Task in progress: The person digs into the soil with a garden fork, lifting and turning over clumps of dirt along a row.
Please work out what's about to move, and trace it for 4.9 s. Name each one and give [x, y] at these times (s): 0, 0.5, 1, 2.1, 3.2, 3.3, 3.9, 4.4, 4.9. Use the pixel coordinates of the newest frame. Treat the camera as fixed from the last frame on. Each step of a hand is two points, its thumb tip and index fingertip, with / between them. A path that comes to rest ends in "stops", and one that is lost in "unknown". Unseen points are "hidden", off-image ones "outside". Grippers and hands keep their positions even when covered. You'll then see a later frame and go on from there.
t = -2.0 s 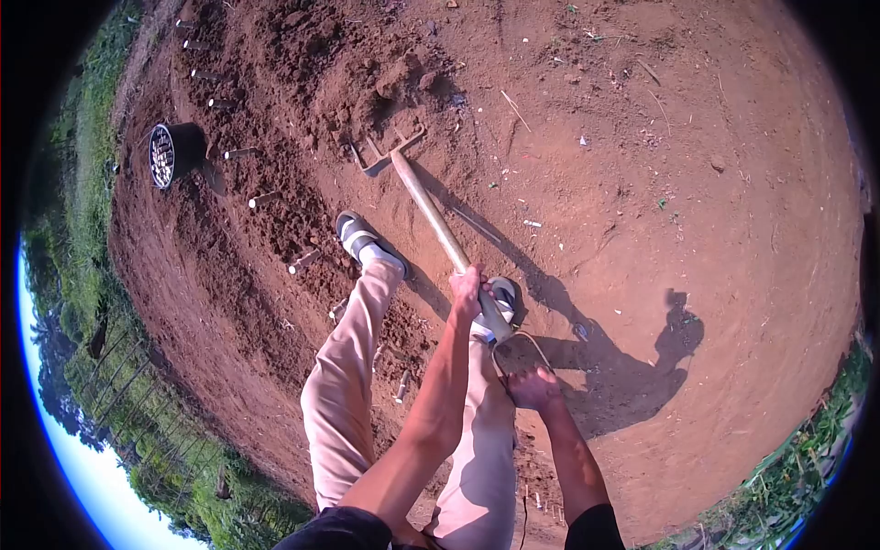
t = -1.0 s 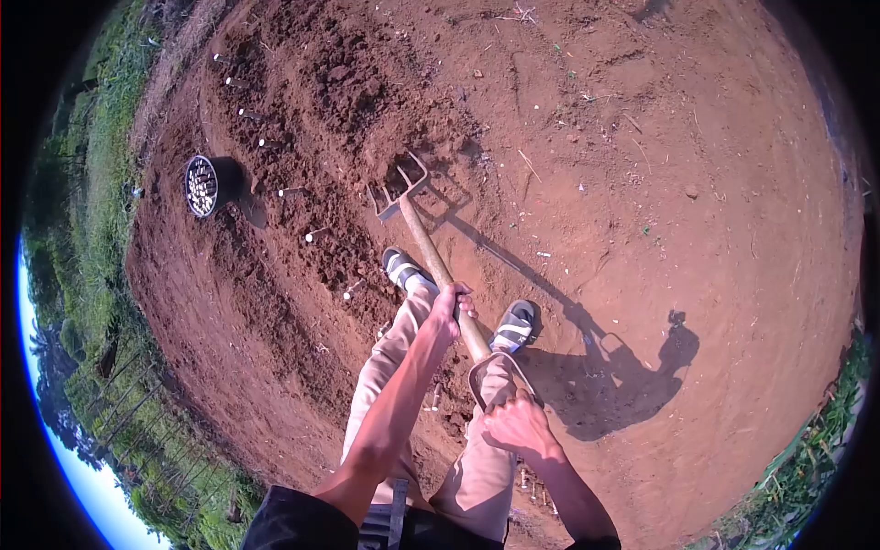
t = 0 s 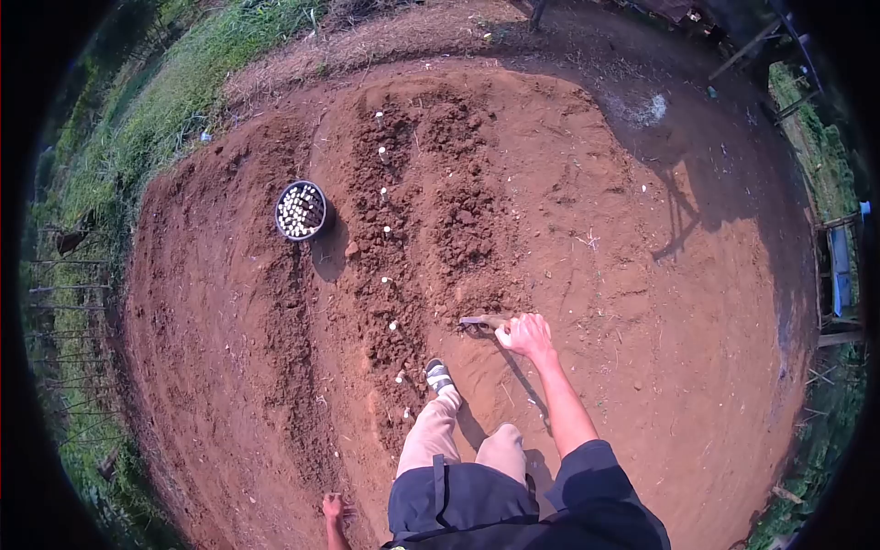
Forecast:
garden fork with wooden shaft: [490, 322] [487, 358] [519, 436] [540, 479] [506, 459] [504, 458] [513, 460] [516, 448] [532, 427]
left hand: [335, 493]/[335, 493] [376, 483]/[376, 480] [413, 504]/[412, 503] [409, 528]/[410, 523] [401, 532]/[402, 529] [396, 526]/[397, 525] [389, 521]/[390, 519] [383, 505]/[384, 502] [398, 493]/[399, 490]
right hand: [504, 327]/[515, 329] [499, 374]/[509, 370] [549, 448]/[559, 438] [560, 482]/[565, 469] [519, 478]/[529, 462] [519, 475]/[529, 458] [516, 466]/[531, 459] [523, 457]/[533, 453] [544, 437]/[553, 436]

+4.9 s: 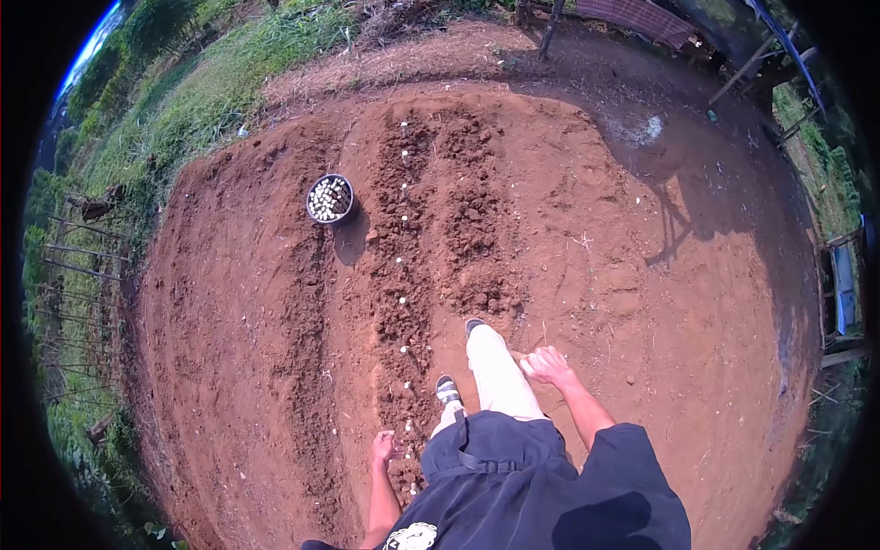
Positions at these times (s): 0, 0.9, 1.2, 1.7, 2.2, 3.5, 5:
garden fork with wooden shaft: [517, 356] [506, 347] [507, 360] [522, 405] [515, 406] [496, 400] [535, 427]
left hand: [391, 434]/[392, 433] [391, 477]/[391, 474] [385, 511]/[384, 512] [405, 487]/[403, 483] [494, 431]/[488, 432] [503, 402]/[499, 405] [412, 484]/[400, 475]
right hand: [527, 366]/[536, 367] [523, 353]/[527, 351] [517, 359]/[526, 358] [513, 433]/[520, 437] [517, 466]/[523, 467] [489, 479]/[488, 475] [548, 481]/[555, 469]

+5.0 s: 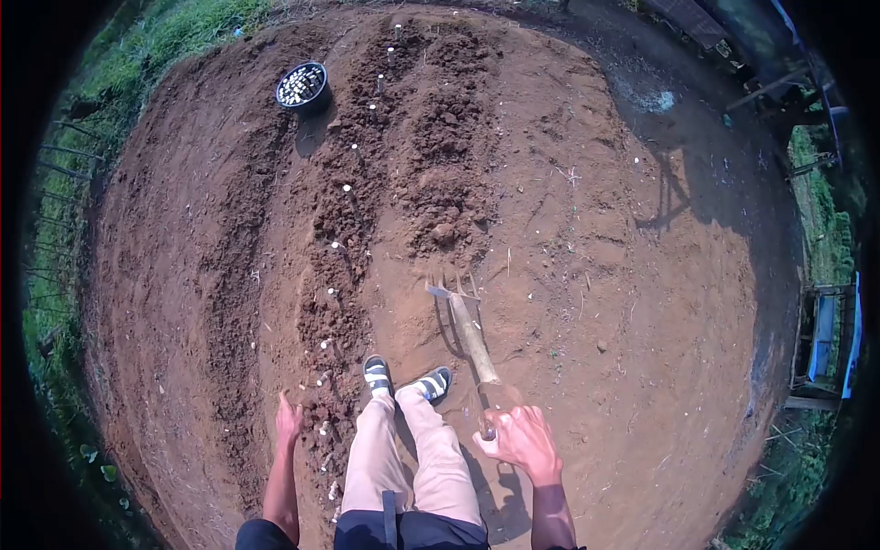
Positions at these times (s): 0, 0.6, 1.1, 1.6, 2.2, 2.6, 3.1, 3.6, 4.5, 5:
garden fork with wooden shaft: [470, 337] [425, 412] [388, 424] [403, 363] [441, 342] [447, 342] [429, 319] [427, 301] [427, 310] [409, 348]
left hand: [299, 407]/[286, 392] [301, 500]/[292, 492] [266, 491]/[249, 479] [285, 506]/[276, 495] [278, 432]/[270, 416] [303, 453]/[299, 440] [314, 347]/[311, 332] [306, 339]/[301, 321] [262, 431]/[260, 422] [271, 445]/[269, 435]
right hand: [479, 435]/[493, 417] [470, 438]/[488, 426] [450, 474]/[472, 442] [405, 404]/[420, 390] [414, 383]/[429, 373] [454, 332]/[458, 324] [433, 332]/[436, 327] [419, 323]/[427, 318] [399, 335]/[404, 326] [386, 403]/[389, 393]

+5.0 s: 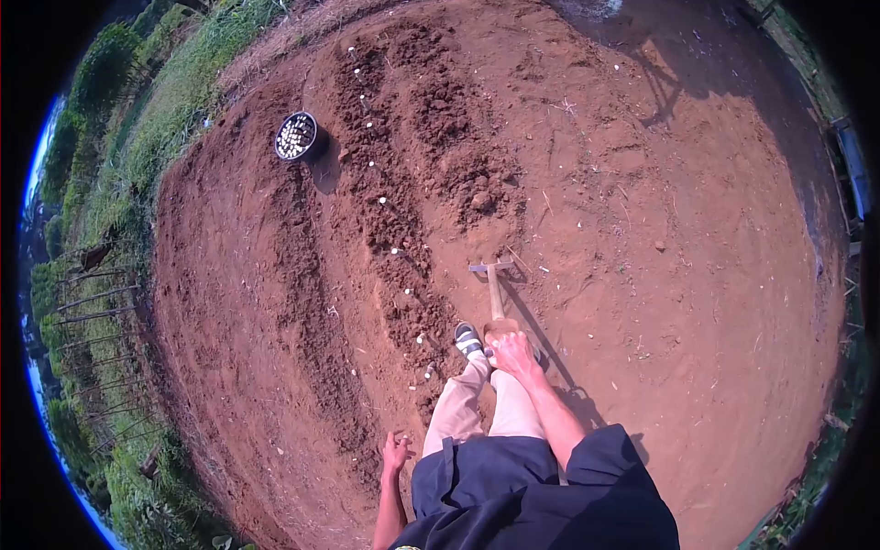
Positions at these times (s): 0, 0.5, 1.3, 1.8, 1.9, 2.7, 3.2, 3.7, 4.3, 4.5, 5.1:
garden fork with wooden shaft: [495, 298] [519, 324] [510, 328] [506, 314] [508, 309] [527, 333] [520, 318] [500, 294] [489, 306] [486, 311] [497, 312]
left hand: [405, 438]/[400, 431] [451, 392]/[447, 390] [521, 350]/[518, 358] [522, 350]/[519, 355] [523, 345]/[520, 349] [546, 361]/[546, 363] [530, 320]/[534, 325] [388, 435]/[384, 434] [399, 432]/[394, 428] [400, 441]/[396, 437] [396, 420]/[393, 418]
right hand: [494, 352]/[493, 342] [539, 410]/[537, 406] [521, 425]/[522, 425] [514, 431]/[515, 430] [516, 423]/[518, 420] [561, 454]/[564, 441] [557, 393]/[560, 384] [525, 315]/[531, 303] [511, 313]/[515, 298] [508, 327]/[514, 313] [512, 336]/[515, 327]

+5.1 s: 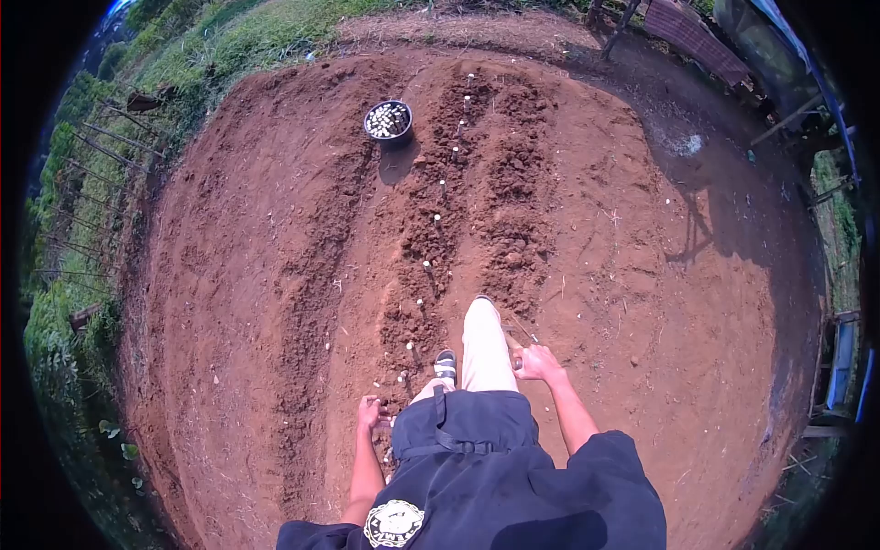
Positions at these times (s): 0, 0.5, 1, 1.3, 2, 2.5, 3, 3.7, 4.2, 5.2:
garden fork with wooden shaft: [514, 346] [525, 333] [517, 333] [516, 345] [500, 390] [496, 388] [484, 369] [505, 402] [512, 402] [530, 330]
left hand: [378, 400]/[375, 397] [387, 384]/[383, 379] [359, 426]/[354, 421] [351, 459]/[349, 456] [412, 428]/[411, 421] [483, 412]/[477, 412] [481, 394]/[477, 390] [506, 426]/[502, 424] [518, 415]/[514, 416] [355, 418]/[348, 410]
right hand: [518, 368]/[521, 363] [532, 358]/[535, 352] [527, 363]/[532, 354] [525, 375]/[530, 368] [483, 456]/[487, 451] [477, 449]/[478, 451] [457, 446]/[459, 449] [493, 490]/[500, 496] [504, 482]/[515, 488] [549, 314]/[560, 318]

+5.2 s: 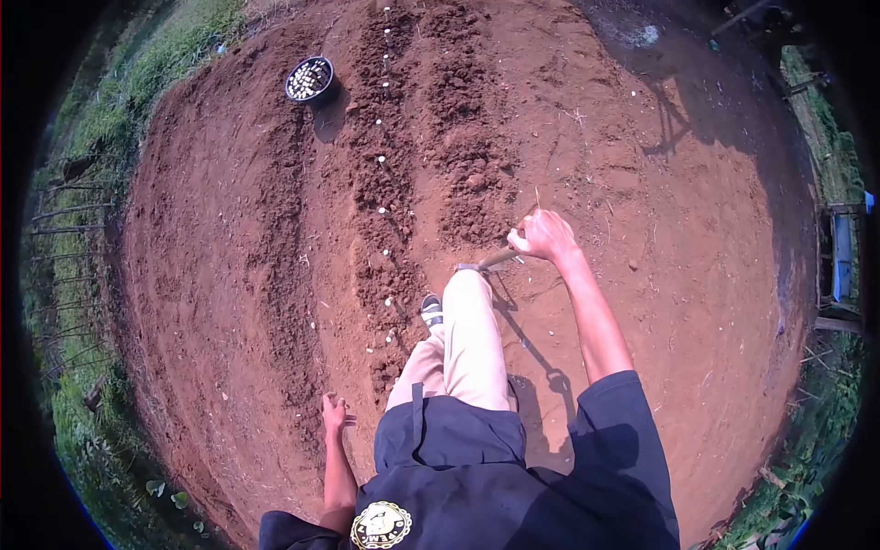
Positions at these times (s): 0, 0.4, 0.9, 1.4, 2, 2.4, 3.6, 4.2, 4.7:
garden fork with wooden shaft: [496, 258] [495, 276] [513, 270] [484, 242] [487, 288] [502, 332] [499, 352] [474, 392] [479, 404]
left hand: [342, 400]/[334, 393] [365, 396]/[358, 388] [366, 384]/[363, 378] [331, 371]/[326, 364] [366, 453]/[362, 448] [332, 425]/[329, 419] [399, 496]/[397, 494] [396, 482]/[397, 479] [377, 472]/[377, 468]
right hand: [514, 235]/[531, 237] [507, 269]/[522, 266] [511, 262]/[526, 261] [473, 232]/[489, 236] [483, 306]/[491, 304] [505, 393]/[509, 394] [502, 397]/[510, 398] [498, 391]/[515, 389] [509, 395]/[527, 391]

